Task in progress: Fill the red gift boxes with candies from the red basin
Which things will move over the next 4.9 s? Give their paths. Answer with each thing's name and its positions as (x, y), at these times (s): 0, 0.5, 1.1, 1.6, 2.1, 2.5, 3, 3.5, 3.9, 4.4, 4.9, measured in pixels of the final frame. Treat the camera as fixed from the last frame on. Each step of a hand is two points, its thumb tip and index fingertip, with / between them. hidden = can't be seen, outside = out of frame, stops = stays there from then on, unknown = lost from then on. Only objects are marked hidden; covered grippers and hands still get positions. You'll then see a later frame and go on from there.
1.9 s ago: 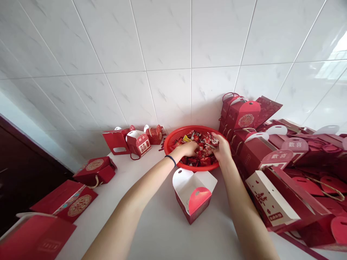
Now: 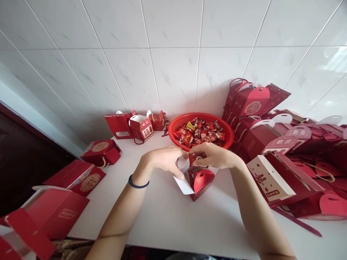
red gift box with gold lettering: (197, 181) (195, 182) (198, 182) (198, 185) (194, 187) (195, 188) (199, 193) (208, 197) (216, 199) (269, 176) (314, 155)
handful of red wrapped candies: (195, 159) (198, 182) (198, 182) (198, 182) hidden hidden hidden hidden hidden hidden hidden
left hand: (183, 179)/(187, 163) (182, 180)/(185, 164) (188, 182)/(183, 169) (188, 179)/(194, 164) (185, 173)/(187, 165) (193, 178)/(191, 175) (201, 188)/(194, 177) (208, 181)/(204, 185) (208, 192)/(213, 191) (205, 187)/(213, 179) (203, 186)/(211, 179)
right hand: (194, 163)/(190, 163) (200, 179)/(194, 175) (217, 183)/(213, 165) (212, 191)/(211, 173) (204, 205)/(201, 190) (203, 191)/(205, 172) (202, 191)/(208, 175) (204, 200)/(211, 176) (211, 207)/(211, 180) unknown

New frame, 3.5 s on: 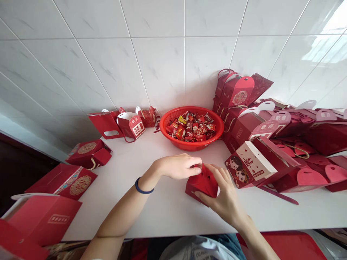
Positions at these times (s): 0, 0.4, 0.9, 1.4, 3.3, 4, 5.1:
red gift box with gold lettering: (202, 185) (209, 186) (254, 161) (295, 137) (287, 135) stops
red gift box with cream panel and red cord: (131, 126) (131, 126) (131, 126) (131, 126) hidden (180, 174) (189, 169)
left hand: (200, 170)/(197, 174) (201, 180)/(205, 178) (196, 174)/(204, 166) (195, 174)/(203, 167) unknown
right hand: (198, 188)/(203, 165) (204, 193)/(203, 169) unknown

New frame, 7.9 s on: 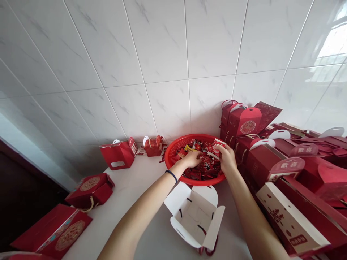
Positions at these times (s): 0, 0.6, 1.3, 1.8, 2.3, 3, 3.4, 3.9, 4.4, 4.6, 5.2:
handful of red wrapped candies: (218, 147) (212, 149) (216, 148) (217, 147) (216, 147) (213, 147) (204, 192) (196, 204) (191, 222) (191, 222) hidden
small red wrapped candy: hidden hidden hidden hidden (202, 145) (197, 209) (188, 221) hidden hidden hidden hidden
left hand: (200, 161)/(205, 158) (203, 146)/(205, 140) (199, 172)/(201, 171) (200, 167)/(203, 167) (206, 146)/(203, 146) (194, 200)/(198, 198) (180, 191)/(186, 189) (177, 193)/(184, 190) (178, 198)/(183, 193) (176, 211)/(179, 201) (182, 244)/(182, 222)
right hand: (215, 146)/(217, 146) (211, 144)/(210, 144) (217, 143)/(218, 143) (218, 143)/(219, 143) (218, 142)/(218, 142) (213, 142)/(213, 141) (199, 195)/(204, 193) (189, 205)/(189, 203) (198, 189)/(199, 185) (217, 232)/(203, 191) (200, 210)/(214, 177)

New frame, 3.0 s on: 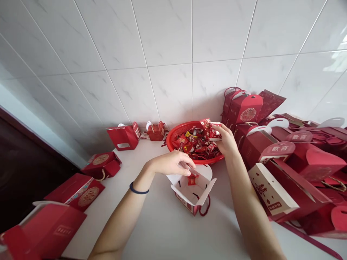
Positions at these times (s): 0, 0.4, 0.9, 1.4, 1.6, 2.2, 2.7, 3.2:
handful of red wrapped candies: (211, 130) (199, 166) (191, 176) (186, 190) (186, 190) hidden hidden hidden
small red wrapped candy: (191, 178) (183, 186) hidden hidden hidden hidden hidden hidden
left hand: (190, 173)/(194, 172) (178, 165)/(184, 165) (176, 167)/(181, 166) (176, 171)/(181, 168) (174, 180)/(177, 174) (178, 203)/(179, 189) (183, 194)/(179, 179) (189, 196)/(188, 182)
right hand: (210, 126)/(211, 125) (194, 167)/(198, 167) (185, 176)/(185, 175) (194, 163)/(195, 162) (206, 194)/(198, 167) (195, 181)/(210, 158) (194, 188)/(192, 178) (195, 190)/(195, 181)

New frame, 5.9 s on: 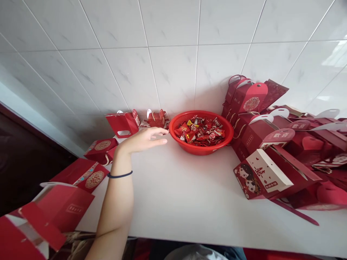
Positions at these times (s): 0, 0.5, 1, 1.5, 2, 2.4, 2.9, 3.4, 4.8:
red gift box with round gold emblem and beige rope: (102, 151) (102, 151) (143, 151) (185, 181) (190, 183) (195, 184) (198, 185) (200, 186) (196, 170)
left hand: (169, 141)/(170, 134) (129, 127)/(117, 126) (151, 148)/(147, 141) (185, 173)/(191, 164) (190, 167)/(196, 160) (186, 187)/(199, 176) (190, 191)/(203, 175) (189, 192)/(205, 176) (188, 167)/(188, 156)

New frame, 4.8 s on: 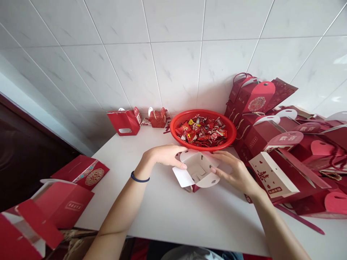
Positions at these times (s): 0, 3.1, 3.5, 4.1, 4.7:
left hand: (187, 168)/(188, 156) (200, 151)/(203, 150) (202, 147)/(203, 146) (199, 124)/(198, 127) (195, 117)/(195, 122)
right hand: (212, 168)/(209, 156) (213, 119)/(217, 123) (214, 118)/(217, 123) (214, 118)/(217, 122) (209, 123)/(213, 122)

